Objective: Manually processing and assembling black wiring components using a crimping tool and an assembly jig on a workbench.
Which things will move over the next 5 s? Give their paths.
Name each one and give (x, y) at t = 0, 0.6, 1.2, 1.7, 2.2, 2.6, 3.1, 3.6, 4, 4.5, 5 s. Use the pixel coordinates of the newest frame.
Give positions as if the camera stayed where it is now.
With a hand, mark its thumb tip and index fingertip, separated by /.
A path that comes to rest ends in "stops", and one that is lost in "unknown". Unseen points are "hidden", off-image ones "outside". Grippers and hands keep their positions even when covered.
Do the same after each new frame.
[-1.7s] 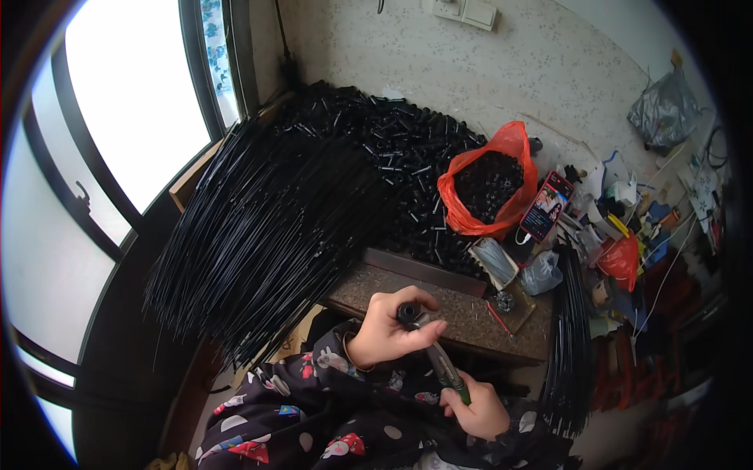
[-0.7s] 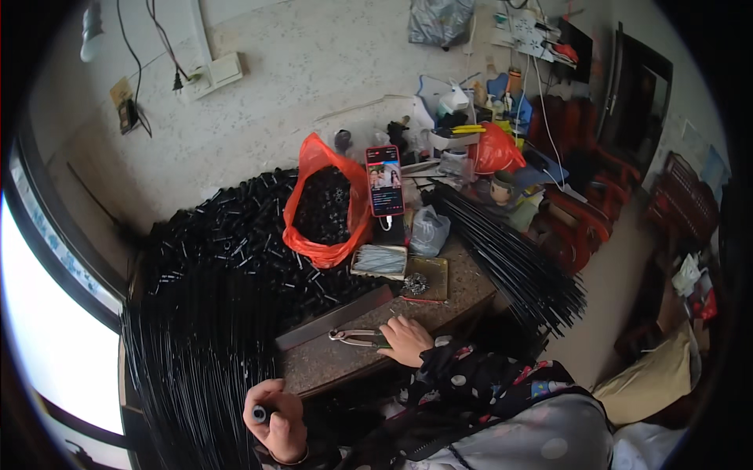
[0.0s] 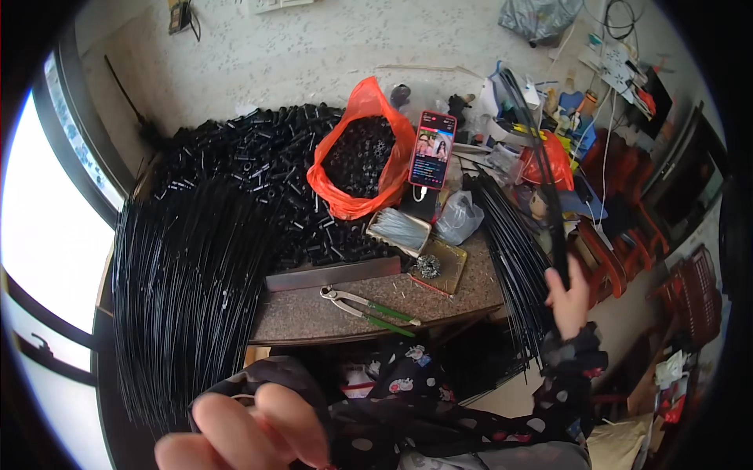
bunch of thin black ribs: hidden hidden hidden hidden hidden hidden hidden (130, 181) (226, 174) (299, 211) (350, 286)
right hand: (551, 272)/(558, 254) (528, 283)/(544, 258) (363, 328)/(354, 313) (404, 325)/(393, 313) (405, 325)/(396, 314) (406, 322)/(397, 312) (406, 322)/(398, 312) (407, 321)/(398, 309) (415, 323)/(405, 308) (347, 354)/(341, 326) (362, 231)/(334, 250)

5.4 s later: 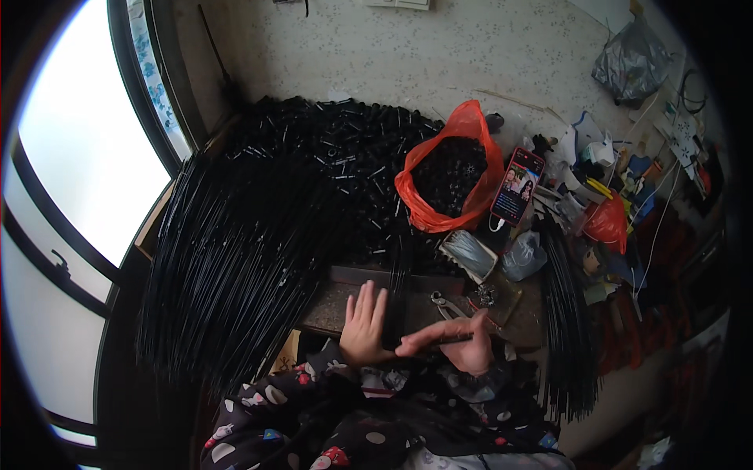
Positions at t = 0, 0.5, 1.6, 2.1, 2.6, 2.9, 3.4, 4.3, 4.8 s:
bunch of thin black ribs: (397, 300) (394, 296) (407, 274) (403, 277) (398, 279) (396, 286) (395, 286) (401, 287) (405, 274)
thin silver wire: hidden hidden hidden hidden (439, 314) (441, 317) (465, 270) hidden hidden
left hand: (399, 345)/(394, 296) (394, 361)/(412, 354) (411, 354)/(428, 338) (422, 338)/(435, 326) (429, 325)/(438, 312) (432, 332)/(440, 318) (408, 360)/(426, 329) (403, 350)/(421, 332) (412, 358)/(427, 346)
right hand: (492, 302)/(412, 329) (422, 261)/(404, 258) (410, 348)/(393, 314) (468, 257)/(471, 256) (458, 323)/(452, 309) (460, 331)/(451, 317) (482, 286)/(478, 277) (403, 350)/(393, 329) (433, 326)/(400, 276)

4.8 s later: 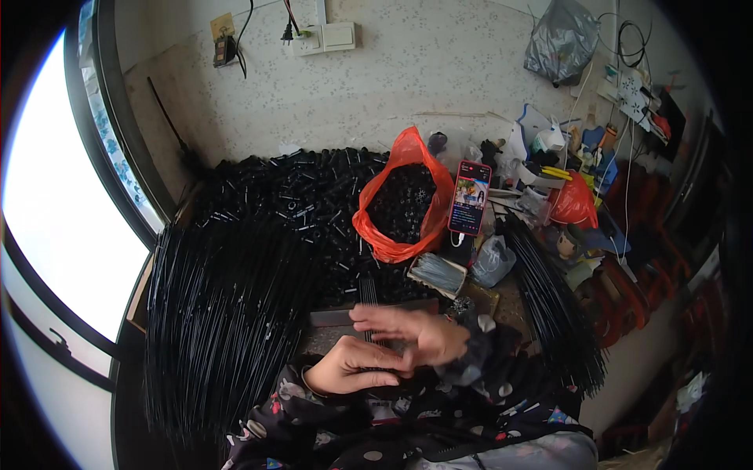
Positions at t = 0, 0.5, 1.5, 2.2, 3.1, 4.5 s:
bunch of thin black ribs: (369, 308) (373, 307) (361, 320) (363, 322) (372, 340) (373, 342)
left hand: (393, 381)/(405, 367) (390, 363)/(401, 349) (404, 360)/(407, 343) (413, 371)/(416, 352) (381, 401)/(383, 356) (384, 400)/(382, 357)
right hand: (401, 349)/(365, 311) (436, 279)/(438, 277) (419, 350)/(412, 341) (414, 360)/(400, 347) (443, 279)/(445, 276) (405, 310)/(398, 307)

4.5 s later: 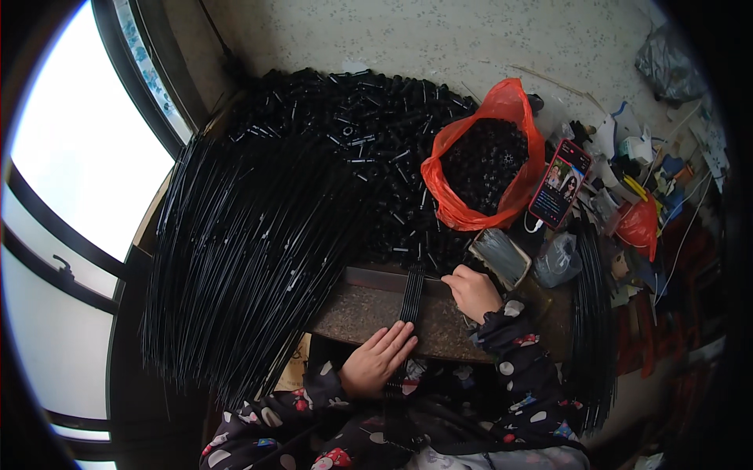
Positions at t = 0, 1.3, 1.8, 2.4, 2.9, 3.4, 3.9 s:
thin silver wire: (433, 277) (428, 275) (425, 276) (435, 272) (441, 268) (447, 264) (430, 276)
right hand: (452, 286)/(446, 280) (443, 275)/(438, 273) (439, 276)/(434, 274) (458, 271)/(452, 267) (492, 250)/(494, 244) (463, 271)/(459, 265) (446, 279)/(442, 276)

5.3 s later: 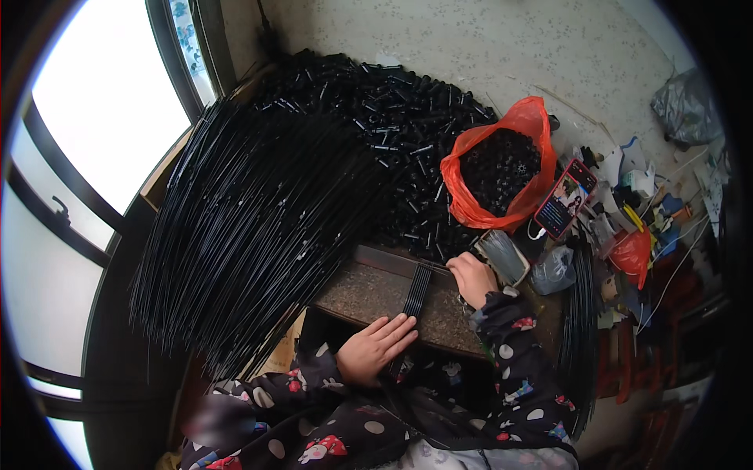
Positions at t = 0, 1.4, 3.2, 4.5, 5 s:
bunch of thin black ribs: (413, 308) (485, 409) (426, 370) (413, 402) (405, 412)
thin silver wire: (434, 267) hidden hidden (450, 342) (433, 349)
long black plastic runner sleeve: hidden hidden hidden (390, 304) (368, 288)
left hand: (386, 379)/(416, 332) (424, 375)/(437, 360) (403, 160)/(407, 149) (395, 309)/(396, 299) (395, 292)/(394, 293)
right hand: (454, 269)/(451, 266) (594, 467)/(601, 419) (449, 327)/(440, 323) (445, 344)/(441, 339) (423, 350)/(421, 344)

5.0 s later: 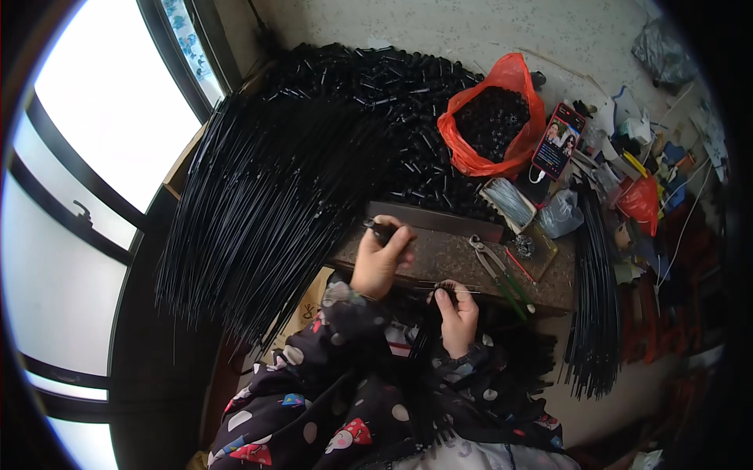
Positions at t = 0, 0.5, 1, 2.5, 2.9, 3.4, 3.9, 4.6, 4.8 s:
bunch of thin black ribs: (428, 358) (419, 363) (417, 357) (415, 355) (416, 355) (417, 360) stops
thin silver wire: (449, 289) (441, 289) (437, 287) (425, 286) (430, 287) (433, 288) (435, 286) (431, 288) (428, 288)
short black plastic notched hub: (400, 244) (425, 281) (423, 279) (420, 280) (419, 282) (423, 289) (423, 290) (420, 292) (416, 295)
long black plastic runner sleeve: (379, 229) (389, 276) (387, 274) (392, 276) (390, 244) (423, 254) (426, 257) (420, 261) (417, 265)
left hand: (404, 230)/(403, 233) (414, 287)/(425, 277) (413, 288)/(418, 277) (412, 288)/(415, 282) (415, 247)/(428, 240) (423, 256)/(434, 245) (426, 268)/(434, 256) (421, 271)/(412, 267) (420, 277)/(415, 278)
right hand: (439, 291)/(437, 285) (436, 296)/(442, 290) (431, 294)/(436, 288) (429, 298)/(411, 294) (422, 301)/(416, 298) (428, 297)/(423, 298) (426, 297)/(423, 299) (421, 301)/(418, 301) (418, 303)/(415, 302)

